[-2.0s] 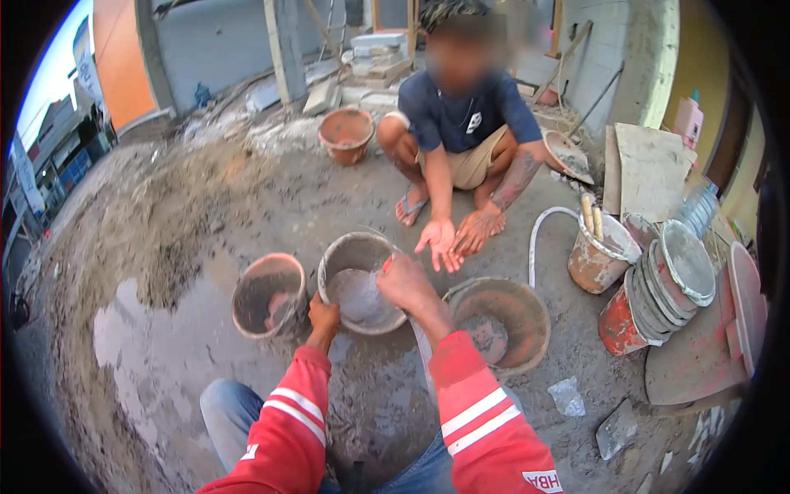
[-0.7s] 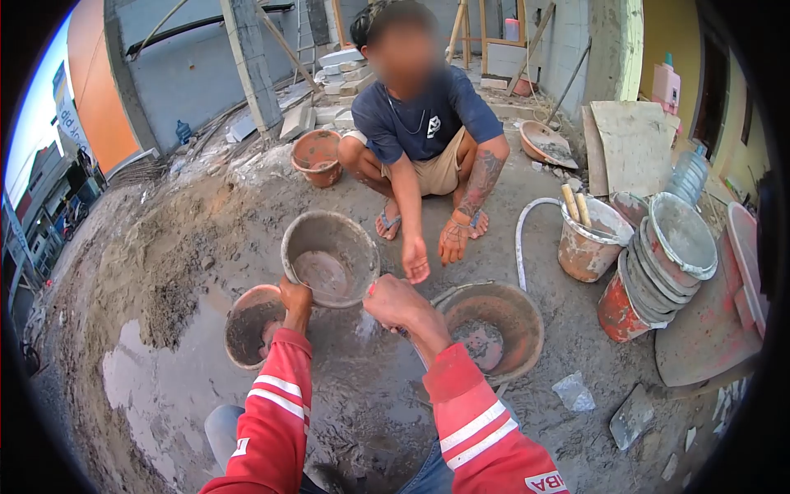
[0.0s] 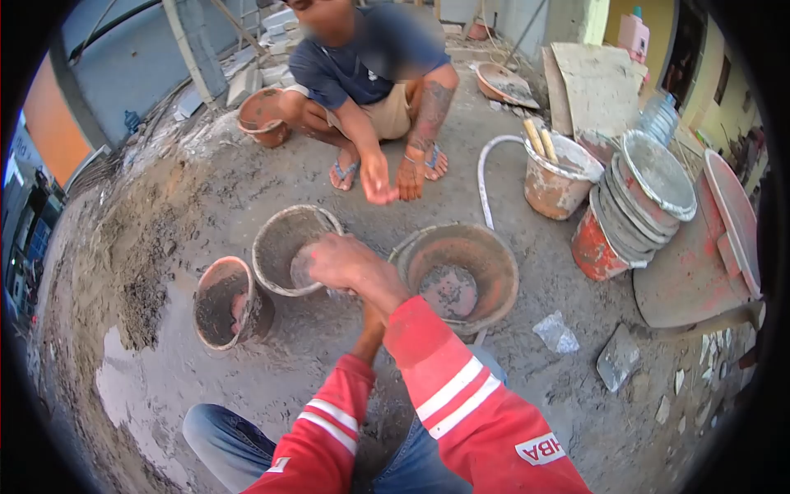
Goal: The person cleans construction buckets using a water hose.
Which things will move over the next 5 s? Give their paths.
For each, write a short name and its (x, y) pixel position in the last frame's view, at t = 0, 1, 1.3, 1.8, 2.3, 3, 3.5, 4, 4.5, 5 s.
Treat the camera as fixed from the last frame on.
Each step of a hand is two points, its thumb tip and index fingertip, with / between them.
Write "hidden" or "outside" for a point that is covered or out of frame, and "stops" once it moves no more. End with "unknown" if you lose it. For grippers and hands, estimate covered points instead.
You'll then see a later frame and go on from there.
orange bucket with yellow handle: (454, 279) (302, 366) (287, 369) (288, 369) (289, 366) (270, 379) (266, 377) (265, 376) (278, 371) (284, 367)
water hose with spray nozzle: (484, 198) (368, 375) (368, 376) (358, 373) (371, 371) (327, 387) (319, 402) (332, 391) (335, 389) (354, 377)
left hand: (393, 290)/(399, 290) (281, 315)/(278, 315) (281, 314)/(266, 294) (278, 318)/(268, 295) (279, 318)/(267, 294) (245, 322)/(235, 314) (258, 321)/(239, 312) (258, 317)/(242, 307) (264, 321)/(249, 295) (272, 320)/(246, 306)
right hand: (321, 269)/(326, 269) (272, 314)/(275, 312) (283, 310)/(287, 305) (271, 309)/(273, 303) (282, 297)/(289, 293) (236, 351)/(235, 344) (244, 369)/(246, 366) (246, 335)/(250, 329) (251, 332)/(256, 325) (271, 297)/(279, 295)

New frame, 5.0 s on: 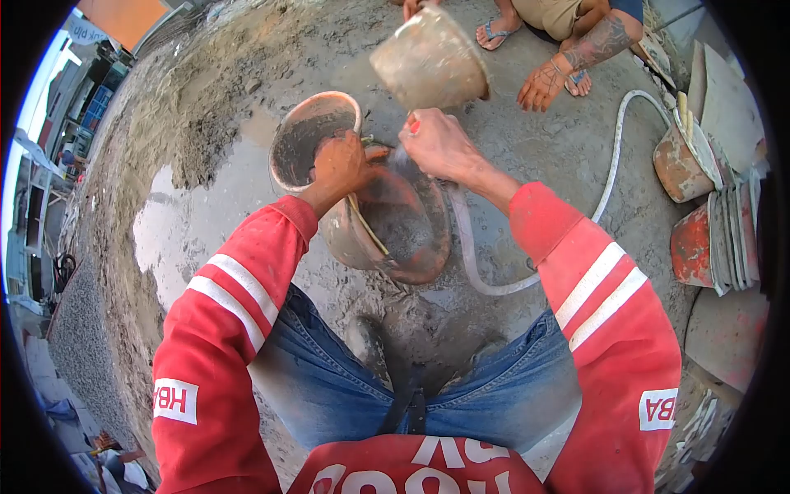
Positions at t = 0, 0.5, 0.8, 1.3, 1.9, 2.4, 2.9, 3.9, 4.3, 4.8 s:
orange bucket with yellow handle: (390, 225) (386, 218) (398, 201) (405, 137) (398, 127) (375, 90) (352, 48) (419, 205) (420, 196) (424, 177)
water hose with spray nozzle: (470, 262) (478, 268) (483, 257) (480, 232) (476, 233) (460, 239) (457, 263) (474, 279) (472, 256) (484, 252)
left hand: (377, 167)/(349, 144) (384, 166)/(359, 165) (391, 158)/(384, 153) (370, 113)/(373, 92) (353, 107)/(353, 91) (345, 98)/(346, 74) (357, 92)/(350, 67) (419, 145)/(411, 119) (404, 148)/(395, 135) (398, 131)/(394, 112)
right hand: (404, 133)/(410, 136) (406, 149)/(412, 161) (411, 134)/(418, 151) (431, 96)/(427, 88) (419, 106)/(419, 98) (414, 113)/(409, 107) (423, 108)/(418, 101) (420, 135)/(418, 120) (424, 125)/(427, 118) (422, 129)/(431, 121)

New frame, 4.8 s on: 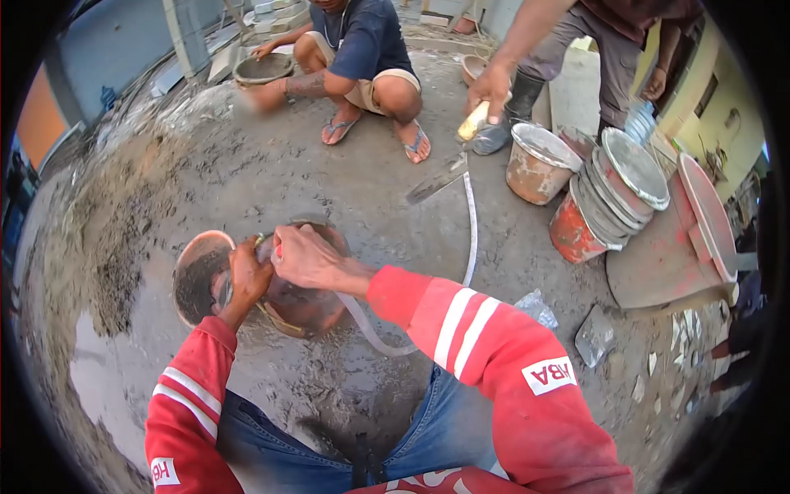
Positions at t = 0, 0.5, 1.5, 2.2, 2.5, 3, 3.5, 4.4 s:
orange bucket with yellow handle: (302, 287) (246, 159) (266, 208) (277, 227) (275, 228) (284, 231) (281, 232) (285, 223)
water hose with spray nozzle: (368, 331) (502, 282) (468, 281) (463, 276) (452, 274) (467, 286) (476, 291) (481, 278)
left hand: (270, 255)/(263, 239) (247, 211)/(256, 203) (233, 211)/(226, 189) (232, 221)/(227, 210) (232, 223)/(227, 217) (234, 226)/(229, 221) (237, 226)/(234, 219) (235, 226)/(227, 225)
right hand: (284, 253)/(290, 241) (485, 162)/(484, 162) (493, 161)/(486, 169) (509, 157)/(508, 162) (510, 157)/(507, 162) (493, 158)/(489, 172) (487, 165)/(482, 175) (483, 165)/(480, 170)

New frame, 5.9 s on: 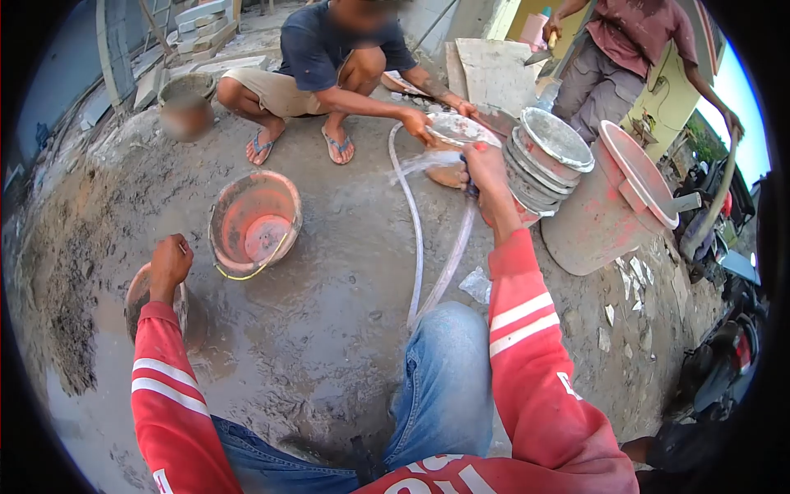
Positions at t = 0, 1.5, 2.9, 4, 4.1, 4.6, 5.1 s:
water hose with spray nozzle: (451, 266) (354, 257) (332, 244) (331, 248) (329, 248) (314, 308) (309, 301)
left hand: (184, 249)/(182, 249) (205, 232)/(200, 232) (263, 309)/(253, 293) (261, 311)/(254, 295) (260, 303)/(254, 290) (239, 211)/(245, 205) (245, 222)/(270, 222)
right hand: (466, 148)/(465, 154) (347, 128)/(349, 133) (345, 123)/(349, 124) (331, 140)/(339, 133) (327, 142)/(337, 133) (230, 230)/(235, 207) (239, 212)/(246, 196)

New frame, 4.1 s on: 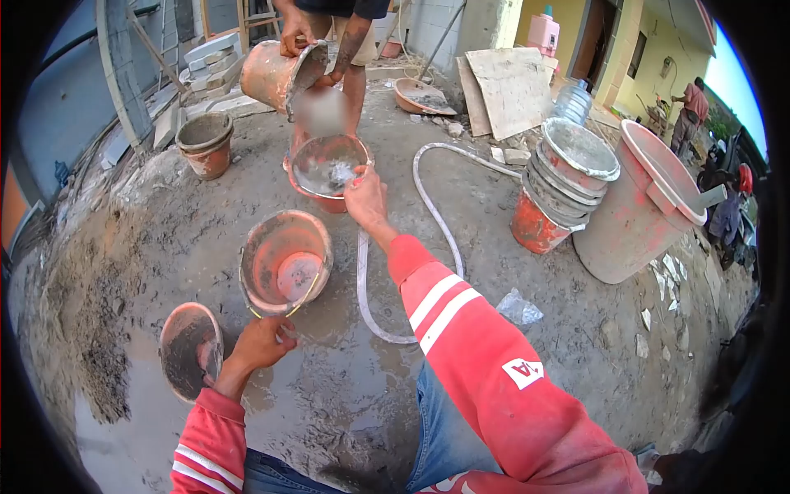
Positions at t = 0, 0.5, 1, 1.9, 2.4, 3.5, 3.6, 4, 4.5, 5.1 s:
small orange bucket with dark cement inside: (193, 352) (193, 352) (193, 352) (193, 352) (193, 352) (193, 352) (193, 352) (196, 349) (202, 346) (222, 344)
water hose with spray nozzle: (362, 287) (350, 349) (345, 342) (358, 367) (355, 362) (348, 343) (340, 349) (311, 381) (299, 388) (391, 273)
left hand: (296, 345)/(289, 332) (268, 255)/(274, 248) (275, 267)/(300, 265) (314, 277)/(340, 287) (294, 272)/(319, 276) (292, 278)/(297, 281) (298, 284)/(303, 287) (177, 350)/(157, 343) (184, 379)/(174, 383) (194, 359)/(180, 363)
right hand: (350, 181)/(359, 170) (260, 278)/(263, 254) (267, 260)/(274, 241) (289, 252)/(297, 246) (280, 218)/(284, 230) (281, 258)/(289, 260) (279, 260)/(284, 268) (230, 315)/(230, 317) (223, 341)/(221, 336) (223, 360)/(217, 346)

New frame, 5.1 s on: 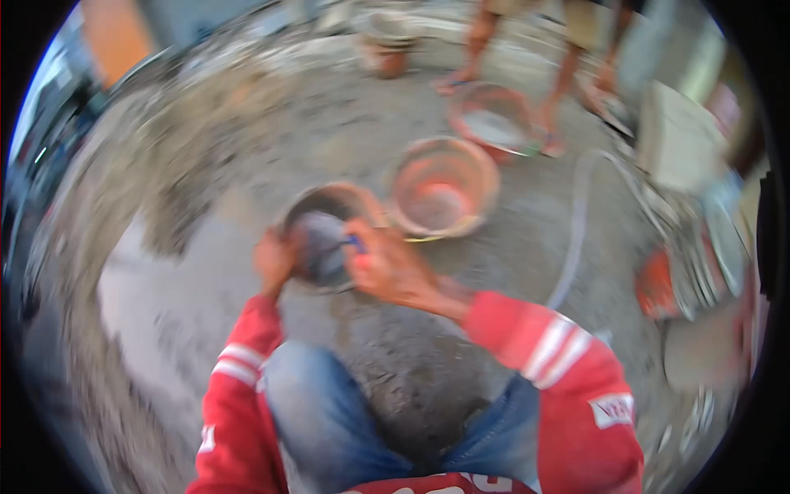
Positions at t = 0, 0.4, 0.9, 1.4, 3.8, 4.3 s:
water hose with spray nozzle: (570, 259) (594, 278) hidden hidden hidden hidden
left hand: (295, 237)/(275, 234) (284, 214)/(266, 214) unknown

